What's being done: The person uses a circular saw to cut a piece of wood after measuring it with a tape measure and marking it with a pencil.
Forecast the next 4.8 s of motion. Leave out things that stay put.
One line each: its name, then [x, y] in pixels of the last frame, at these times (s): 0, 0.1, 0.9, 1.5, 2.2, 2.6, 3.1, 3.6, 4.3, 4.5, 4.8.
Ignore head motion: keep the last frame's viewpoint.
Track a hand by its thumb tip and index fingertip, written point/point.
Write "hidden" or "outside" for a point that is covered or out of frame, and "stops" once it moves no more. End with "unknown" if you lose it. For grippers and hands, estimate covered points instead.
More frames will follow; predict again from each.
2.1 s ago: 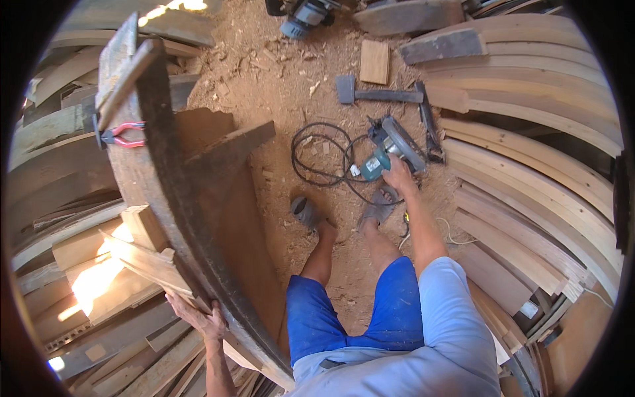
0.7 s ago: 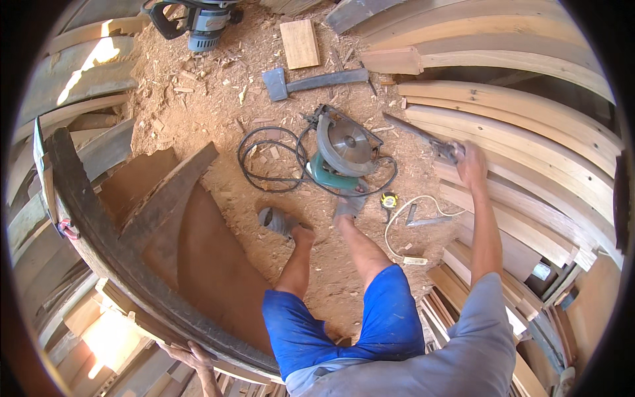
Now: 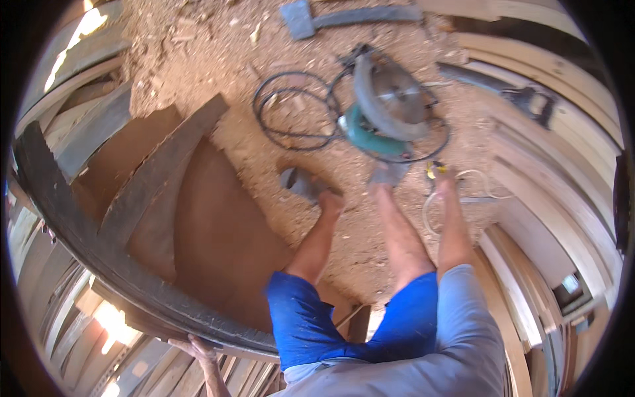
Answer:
yellow tape measure: [437, 172] [449, 168] [415, 261] [265, 353] [223, 387] [240, 382] [240, 379] [183, 345] [194, 342] stops
wooden T-shaped saw guide: [134, 313] [153, 321] [160, 300] [275, 369] [295, 349] [289, 360] stops
left hand: [190, 334]/[168, 337] [195, 340]/[171, 344] [197, 328]/[189, 318] [303, 366]/[305, 365] [331, 343]/[331, 340] [275, 351]/[277, 342] [257, 362]/[258, 357] [278, 340]/[277, 339] stops
right hand: [434, 165]/[447, 167] [432, 164]/[441, 160] [421, 247]/[408, 215] [289, 336]/[260, 304] [212, 374]/[217, 356] [246, 374]/[243, 359] [244, 375]/[236, 362] [183, 330]/[183, 322] [196, 323]/[194, 314] stops

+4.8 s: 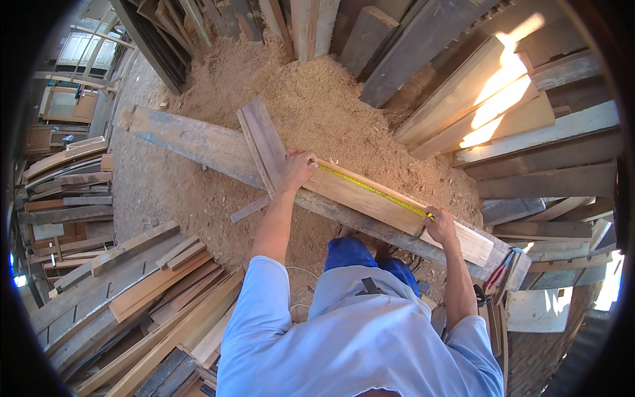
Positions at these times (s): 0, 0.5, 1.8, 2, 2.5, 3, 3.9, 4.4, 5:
yellow tape measure: [430, 215] [429, 214] [486, 249] [495, 252] [496, 252] [496, 250] [495, 251] [441, 252] [307, 197]
left hand: [316, 166]/[313, 162] [313, 166]/[312, 162] [292, 163]/[288, 160] [289, 162]/[285, 159] [283, 160]/[280, 157] [282, 160]/[279, 157] [283, 160]/[279, 157] [336, 188]/[338, 183] [307, 190]/[311, 188]
right hand: [427, 219]/[427, 211] [426, 219]/[426, 211] [476, 252]/[480, 242] [487, 257]/[491, 246] [485, 257]/[491, 245] [486, 256]/[491, 245] [486, 257]/[492, 245] [431, 260]/[434, 247] [339, 202]/[344, 180]

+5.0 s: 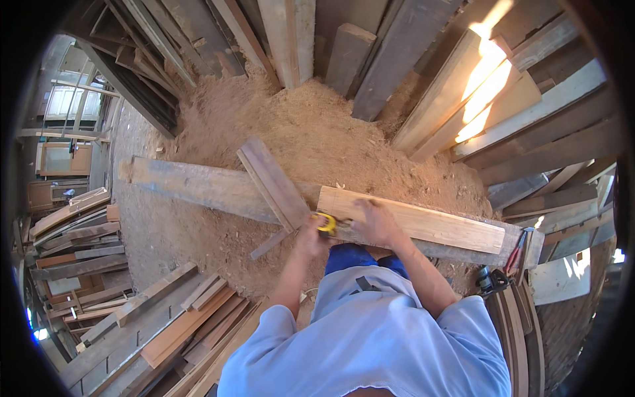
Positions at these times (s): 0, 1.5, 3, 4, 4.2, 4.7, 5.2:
yellow tape measure: [325, 224] [247, 203] stops
wooden T-shaped saw guide: [273, 185] [375, 174] [526, 253] [507, 248] [487, 241] [479, 215] [487, 219]
light wooden plank: [415, 221] [415, 221] [415, 224] [416, 227] [422, 229] [429, 227] [429, 227]
left hand: [323, 216]/[326, 213] [354, 233]/[345, 218] [410, 239]/[429, 212] [414, 224]/[423, 210] [411, 231]/[423, 208] [424, 261]/[449, 235] [427, 258]/[452, 253]
right hand: [356, 223]/[357, 201] [368, 227]/[368, 213] [495, 287]/[495, 273] [477, 284]/[476, 269] [462, 280]/[458, 266] [449, 253]/[445, 249] [456, 256]/[454, 249]

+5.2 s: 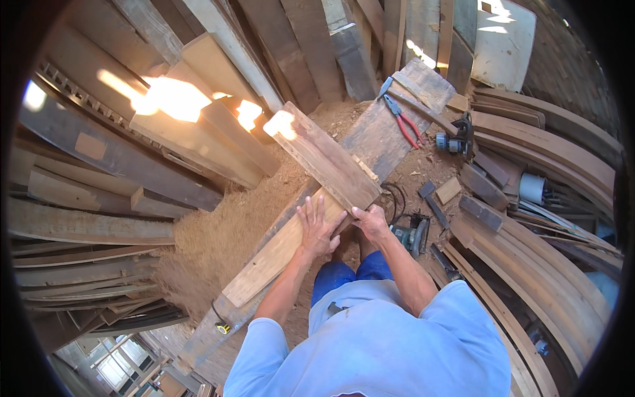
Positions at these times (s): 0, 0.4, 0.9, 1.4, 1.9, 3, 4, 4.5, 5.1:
green circular saw: [411, 236] [411, 236] [411, 236] [411, 236] [411, 236] [430, 238] [339, 172] stops
wooden T-shaped saw guide: [323, 159] [325, 156] [326, 152] [309, 148] [277, 149] [316, 147] [297, 134] [290, 137] [286, 129]
left hand: [336, 240]/[346, 213] [337, 238]/[346, 211] [339, 231]/[346, 205] [327, 224]/[334, 198] [309, 224]/[317, 199] [332, 227]/[338, 200] [339, 226]/[333, 193] [325, 234]/[314, 215] [351, 180]/[328, 167]
right hand: [354, 208]/[352, 201] [355, 207]/[353, 198] [355, 200]/[356, 190] [360, 203]/[356, 203] [387, 248]/[389, 246] [419, 261]/[424, 248] [336, 204]/[335, 184] [334, 197]/[337, 179] [394, 176]/[388, 168]

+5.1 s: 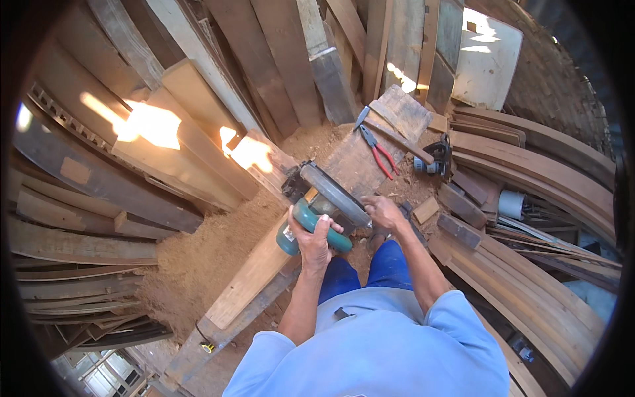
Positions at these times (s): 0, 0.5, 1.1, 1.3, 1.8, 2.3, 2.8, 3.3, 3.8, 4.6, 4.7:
green circular saw: [317, 206] [309, 216] [306, 223] [293, 237] [284, 244] [289, 238] [311, 216] [316, 208] [316, 203] [418, 278] [414, 286]
wooden T-shaped saw guide: [265, 163] [265, 163] [265, 163] [265, 163] [265, 163] [265, 163] [265, 163] [265, 163] [270, 161] [284, 212] [284, 212]
left hand: [324, 217]/[303, 202] [306, 226]/[305, 228] [288, 250]/[282, 241] [274, 273]/[270, 261] [256, 277]/[251, 264] [263, 271]/[259, 257] [294, 245]/[300, 246] [309, 222]/[304, 219] [308, 267]/[293, 241] [283, 283]/[284, 261] [277, 281]/[277, 259]
right hand: [369, 207]/[363, 198] [354, 215]/[348, 212] [363, 243]/[358, 243] [361, 236]/[356, 237] [362, 228]/[357, 230] [359, 230]/[353, 229] [375, 235]/[370, 238] [355, 249]/[348, 218] [311, 231]/[311, 213] [419, 286]/[422, 280] [418, 295]/[421, 290]

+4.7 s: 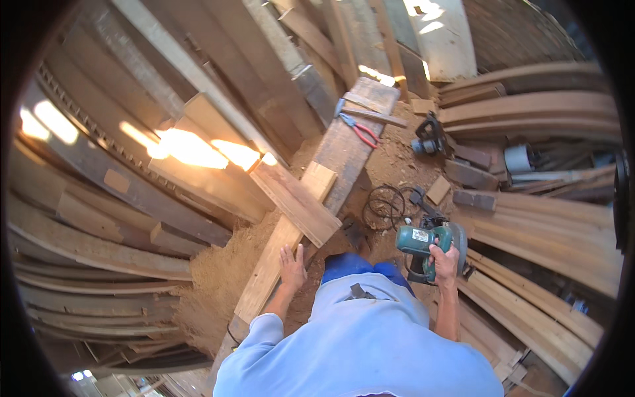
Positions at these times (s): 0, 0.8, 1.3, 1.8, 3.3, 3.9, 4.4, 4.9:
green circular saw: [432, 246] [439, 325] [367, 371] [339, 370] [349, 344] stops
black power cord: [385, 207] [384, 228] [376, 185] [395, 222] [336, 273] [343, 257] [364, 264] [358, 276]
left hand: [302, 269]/[298, 245] [411, 210]/[418, 227] [414, 129]/[415, 140] [440, 215]/[444, 218] [368, 307]/[369, 305] [425, 272]/[415, 280] [398, 294]/[395, 292] [369, 320]/[381, 309]
right hand: [432, 246]/[434, 241] [429, 326]/[432, 322] [369, 367]/[365, 370] [341, 366]/[336, 366] [353, 323]/[351, 326] [339, 315]/[337, 308] [372, 331]/[366, 334] [378, 327]/[378, 332]

